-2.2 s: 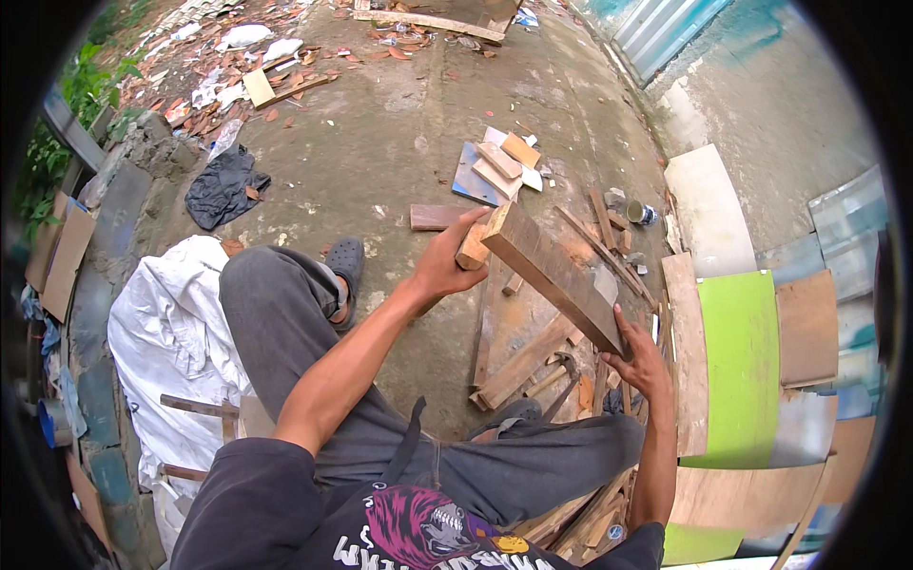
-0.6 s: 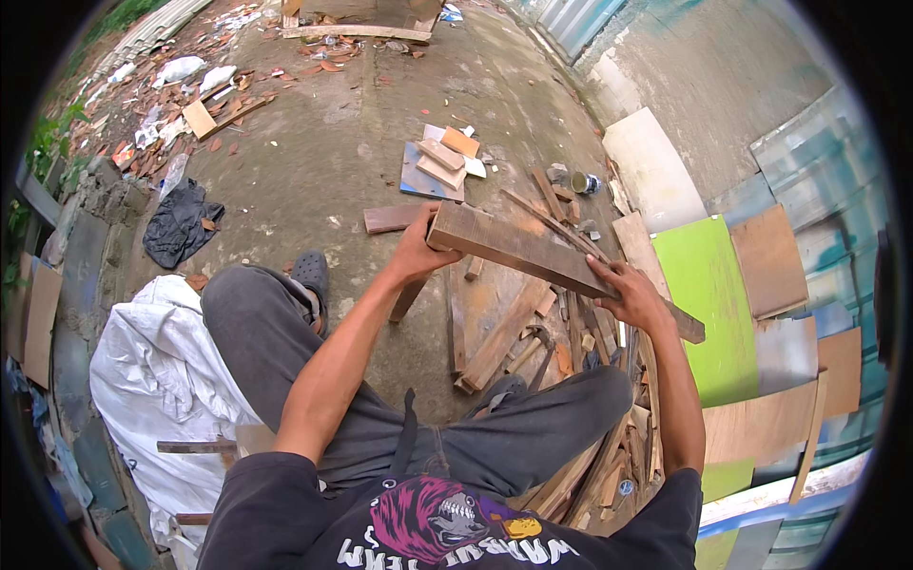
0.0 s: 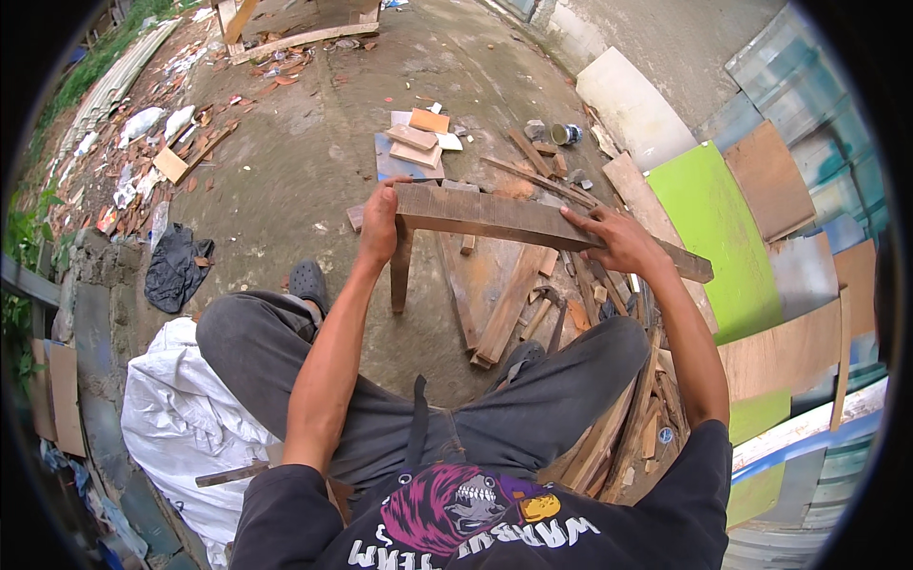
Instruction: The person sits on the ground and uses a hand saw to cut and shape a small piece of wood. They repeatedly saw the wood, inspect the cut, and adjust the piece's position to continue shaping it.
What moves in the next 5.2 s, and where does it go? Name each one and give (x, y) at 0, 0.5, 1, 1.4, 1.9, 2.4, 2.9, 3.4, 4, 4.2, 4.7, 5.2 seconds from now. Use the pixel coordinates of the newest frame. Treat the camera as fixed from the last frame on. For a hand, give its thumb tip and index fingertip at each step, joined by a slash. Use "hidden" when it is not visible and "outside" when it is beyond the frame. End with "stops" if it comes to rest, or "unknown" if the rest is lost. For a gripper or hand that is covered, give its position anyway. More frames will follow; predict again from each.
long dark wooden beam: (549, 228) (547, 226) (544, 236) (553, 254) (555, 262) (560, 263) (560, 269) (559, 268) (542, 260) (551, 257) (631, 246) (629, 249)
left hand: (387, 187)/(406, 182) (395, 186)/(398, 187) (388, 190)/(400, 185) (393, 194)/(407, 189) (381, 189)/(394, 180) (360, 183)/(376, 173) (363, 184)/(380, 175) (374, 182)/(393, 176) (352, 176)/(369, 175) (357, 175)/(373, 177) (362, 155)/(378, 160) (367, 151)/(377, 153)
right hand: (586, 255)/(562, 209) (582, 257)/(557, 209) (583, 272)/(561, 221) (582, 289)/(565, 239) (570, 293)/(567, 237) (578, 296)/(591, 248) (578, 302)/(587, 249) (581, 301)/(592, 251) (676, 348)/(659, 327) (676, 335)/(669, 301) (732, 318)/(720, 280) (732, 301)/(713, 274)

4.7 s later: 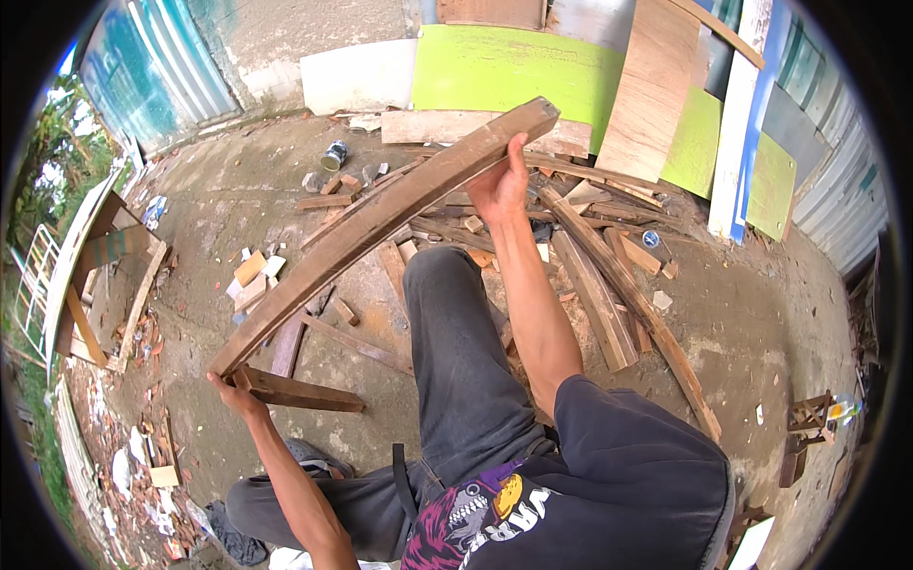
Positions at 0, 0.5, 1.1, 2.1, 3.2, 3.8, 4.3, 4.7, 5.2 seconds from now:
long dark wooden beam: (382, 214) (384, 217) (376, 219) (399, 266) (412, 251) (410, 253) (405, 254) (395, 261) (345, 311)
shorter square wooden post: (300, 393) (300, 391) (301, 394) (298, 396) (301, 402) (300, 413) stops
left hand: (210, 372)/(226, 357) (211, 365)/(222, 353) (207, 374)/(225, 355) (240, 369)/(250, 347) (241, 374)/(262, 352) (240, 381)/(260, 359) stops
right hand: (526, 137)/(487, 125) (507, 127)/(479, 128) (553, 142)/(497, 123) (534, 177)/(513, 176) (581, 165)/(540, 159) (574, 161)/(537, 156) (569, 159)/(535, 154) (567, 151)/(576, 150) (303, 378)/(261, 335)

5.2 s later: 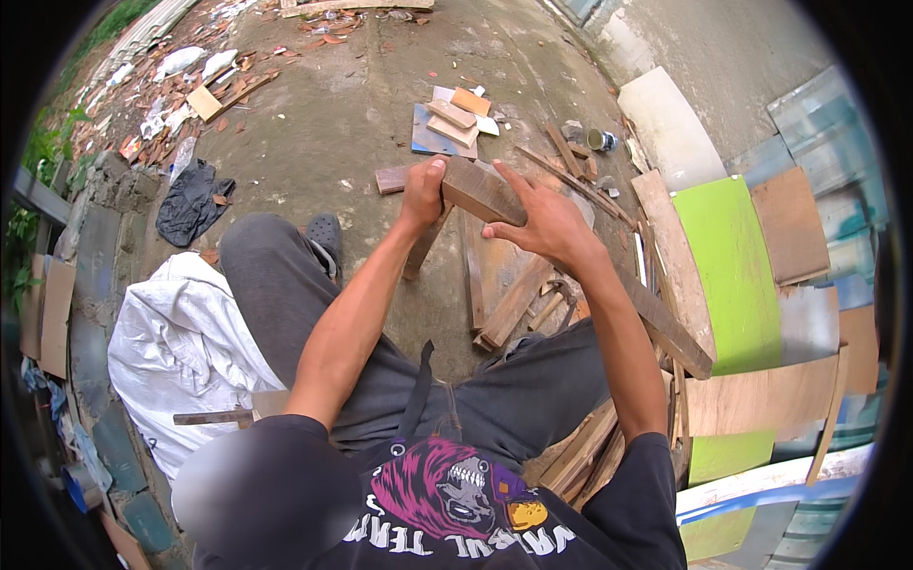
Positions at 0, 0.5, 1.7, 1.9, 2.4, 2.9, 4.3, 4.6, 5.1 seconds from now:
long dark wooden beam: (585, 259) (573, 247) (571, 220) (573, 224) (612, 214) (599, 204) (569, 231) (562, 241) (554, 247)
shorter square wooden post: (427, 237) (427, 231) (431, 219) (428, 219) (441, 217) (446, 207) (446, 202) stops
left hand: (437, 161)/(457, 171) (418, 149)/(458, 166) (421, 150)/(458, 167) (441, 159)/(458, 168) (468, 169)/(477, 172) (474, 162)/(476, 169) (442, 137)/(466, 148) (439, 136)/(470, 153) (436, 130)/(475, 155)
right hand: (488, 235)/(505, 168) (472, 215)/(477, 156) (510, 183)/(528, 135) (512, 186)/(525, 143) (595, 132)/(569, 148) (568, 118)/(553, 146) (511, 163)/(512, 181) (497, 181)/(515, 147) (486, 196)/(510, 150)

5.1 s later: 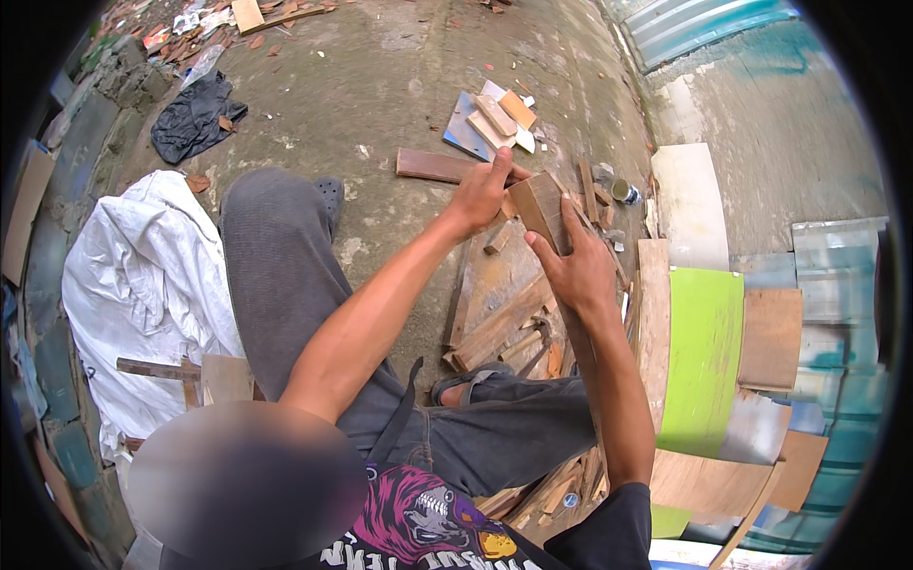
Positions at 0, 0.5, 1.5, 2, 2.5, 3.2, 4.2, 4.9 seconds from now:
long dark wooden beam: (576, 316) (573, 317) (567, 321) (569, 319) (567, 323) (568, 323) (593, 319) (591, 328)
shorter square wooden post: (485, 224) (486, 226) (480, 220) (474, 230) (469, 233) (461, 236) (459, 240) (464, 246)
left hand: (503, 146)/(526, 184) (512, 153)/(530, 190) (515, 170)/(516, 187) (494, 155)/(521, 189) (489, 149)/(513, 186) (505, 172)/(512, 186) (509, 157)/(519, 178) (507, 171)/(513, 180)
right hand: (528, 239)/(568, 197) (518, 249)/(560, 199) (552, 326)/(576, 266) (560, 328)/(577, 263) (559, 329)/(575, 266) (557, 328)/(574, 268) (521, 253)/(546, 201) (517, 260)/(538, 202)

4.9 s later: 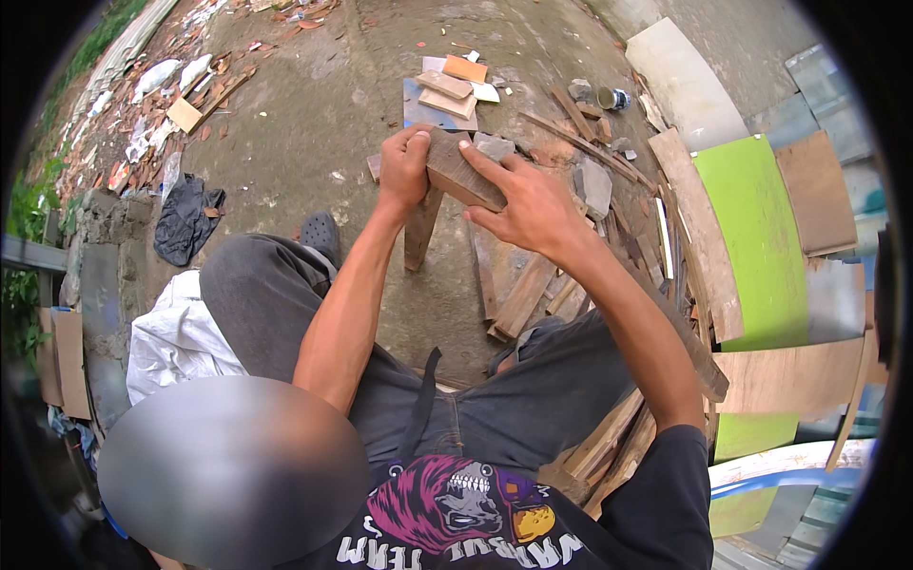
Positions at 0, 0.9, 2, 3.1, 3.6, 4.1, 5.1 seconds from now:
long dark wooden beam: (585, 249) (582, 252) (583, 253) (601, 203) (583, 202) (586, 216) (659, 237)
shorter square wooden post: (422, 221) (420, 219) (423, 217) (417, 209) (416, 202) (446, 192) (385, 178)
left hand: (424, 132)/(442, 136) (415, 128)/(434, 130) (408, 126)/(426, 127) (404, 110)/(439, 127) (414, 112)/(446, 129) (453, 137)/(463, 142) (542, 53)/(508, 99)
right hand: (475, 211)/(466, 145) (531, 242)/(518, 175) (529, 242)/(510, 172) (595, 227)/(588, 151) (580, 229)/(580, 162) (584, 226)/(568, 156) (645, 242)/(662, 171)

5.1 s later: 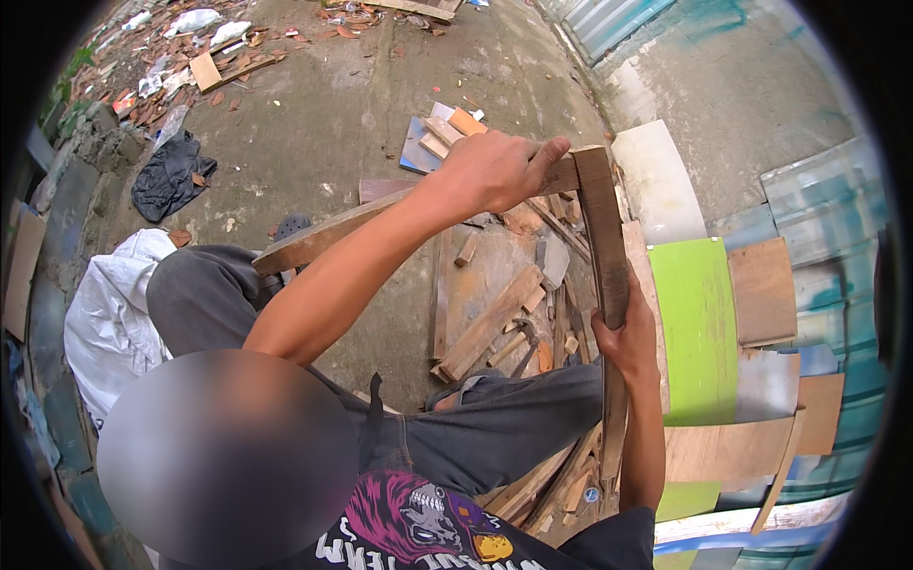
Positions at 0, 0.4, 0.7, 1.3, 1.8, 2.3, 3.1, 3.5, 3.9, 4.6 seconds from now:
long dark wooden beam: (615, 306) (613, 308) (610, 304) (599, 307) (577, 289) (538, 309) (543, 316) (542, 313) (539, 313) (536, 288)
shorter square wooden post: (407, 207) (406, 206) (396, 216) (393, 222) (414, 212) (388, 261) (397, 265) (407, 255) (403, 245) (393, 228)
left hand: (570, 147)/(523, 172) (581, 171)/(545, 148) (570, 157)/(544, 152) (561, 199)/(518, 159) (496, 174)/(478, 142) (443, 214)/(443, 193) (417, 183)/(433, 190) (413, 185)/(429, 186) (408, 181)/(425, 182) (395, 139)/(406, 145)
right hand: (601, 310)/(627, 255) (604, 316)/(632, 260) (599, 310)/(627, 253) (591, 318)/(618, 258) (576, 300)/(587, 230) (537, 307)/(526, 254) (495, 317)/(505, 259) (496, 315)/(502, 262) (494, 311)/(498, 256) (486, 274)/(486, 219)

